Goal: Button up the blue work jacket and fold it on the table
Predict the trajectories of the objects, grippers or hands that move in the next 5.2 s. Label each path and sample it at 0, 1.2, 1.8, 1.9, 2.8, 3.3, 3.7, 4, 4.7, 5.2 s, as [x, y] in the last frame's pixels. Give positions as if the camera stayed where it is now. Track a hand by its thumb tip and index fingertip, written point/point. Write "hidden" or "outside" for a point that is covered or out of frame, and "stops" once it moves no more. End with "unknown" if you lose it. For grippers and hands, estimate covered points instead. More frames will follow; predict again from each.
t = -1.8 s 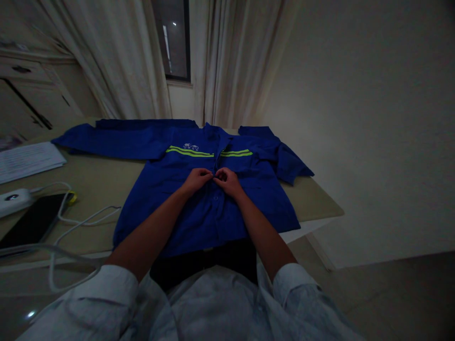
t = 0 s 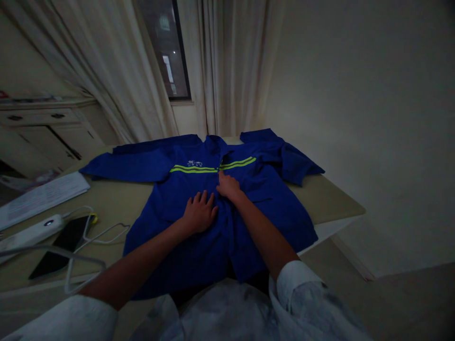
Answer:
left hand: [216, 203]/[214, 195] [215, 179]/[218, 180] [216, 179]/[218, 180] [216, 179]/[219, 180] [218, 178]/[218, 178] [217, 179]/[218, 176] [217, 177]/[218, 178] [216, 174]/[215, 177] [215, 173]/[214, 179] [213, 177]/[212, 173]
right hand: [219, 186]/[218, 177] [222, 183]/[219, 180] [222, 183]/[219, 179] [222, 183]/[219, 179] [220, 180]/[218, 178] [220, 178]/[218, 178] [218, 179]/[217, 179] [216, 177]/[216, 179] [217, 180]/[217, 178] [216, 183]/[216, 180]

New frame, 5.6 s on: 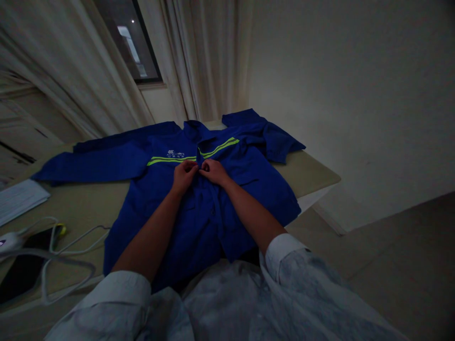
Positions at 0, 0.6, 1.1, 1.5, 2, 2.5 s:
blue work jacket with yellow stripes: [202, 189] [206, 185] [201, 186] [207, 182] [206, 175] [203, 177]
left hand: [199, 167]/[196, 165] [207, 164]/[208, 159] [197, 160]/[197, 149] [213, 154]/[205, 148] [209, 144]/[203, 142] [194, 132]/[187, 130]
right hand: [199, 171]/[203, 170] [213, 244]/[209, 209] [218, 249]/[201, 228] unknown

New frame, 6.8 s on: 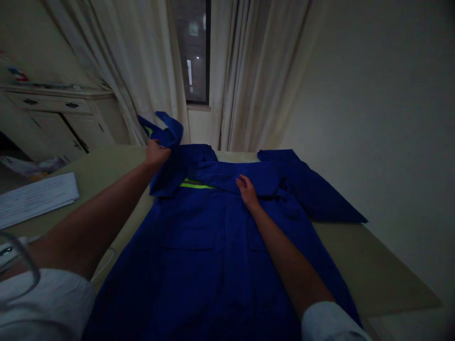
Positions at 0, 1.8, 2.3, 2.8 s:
blue work jacket with yellow stripes: [227, 229] [214, 227] [230, 228] [229, 224]
right hand: [235, 179]/[237, 175] [203, 151]/[207, 155] [272, 180]/[278, 183] [264, 176]/[270, 170]

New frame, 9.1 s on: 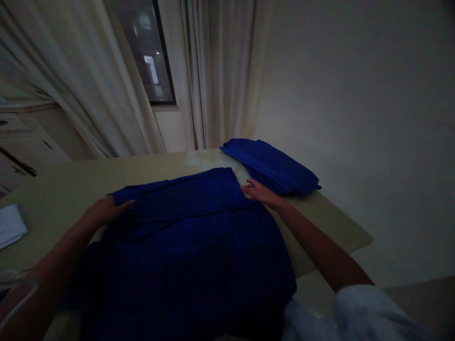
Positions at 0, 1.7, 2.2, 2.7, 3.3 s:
blue work jacket with yellow stripes: [188, 244] [209, 228] [205, 224] [211, 219] [207, 212]
right hand: [240, 186]/[244, 181] [280, 173]/[296, 172] [276, 174]/[298, 172] [271, 174]/[278, 169] [271, 174]/[276, 170]

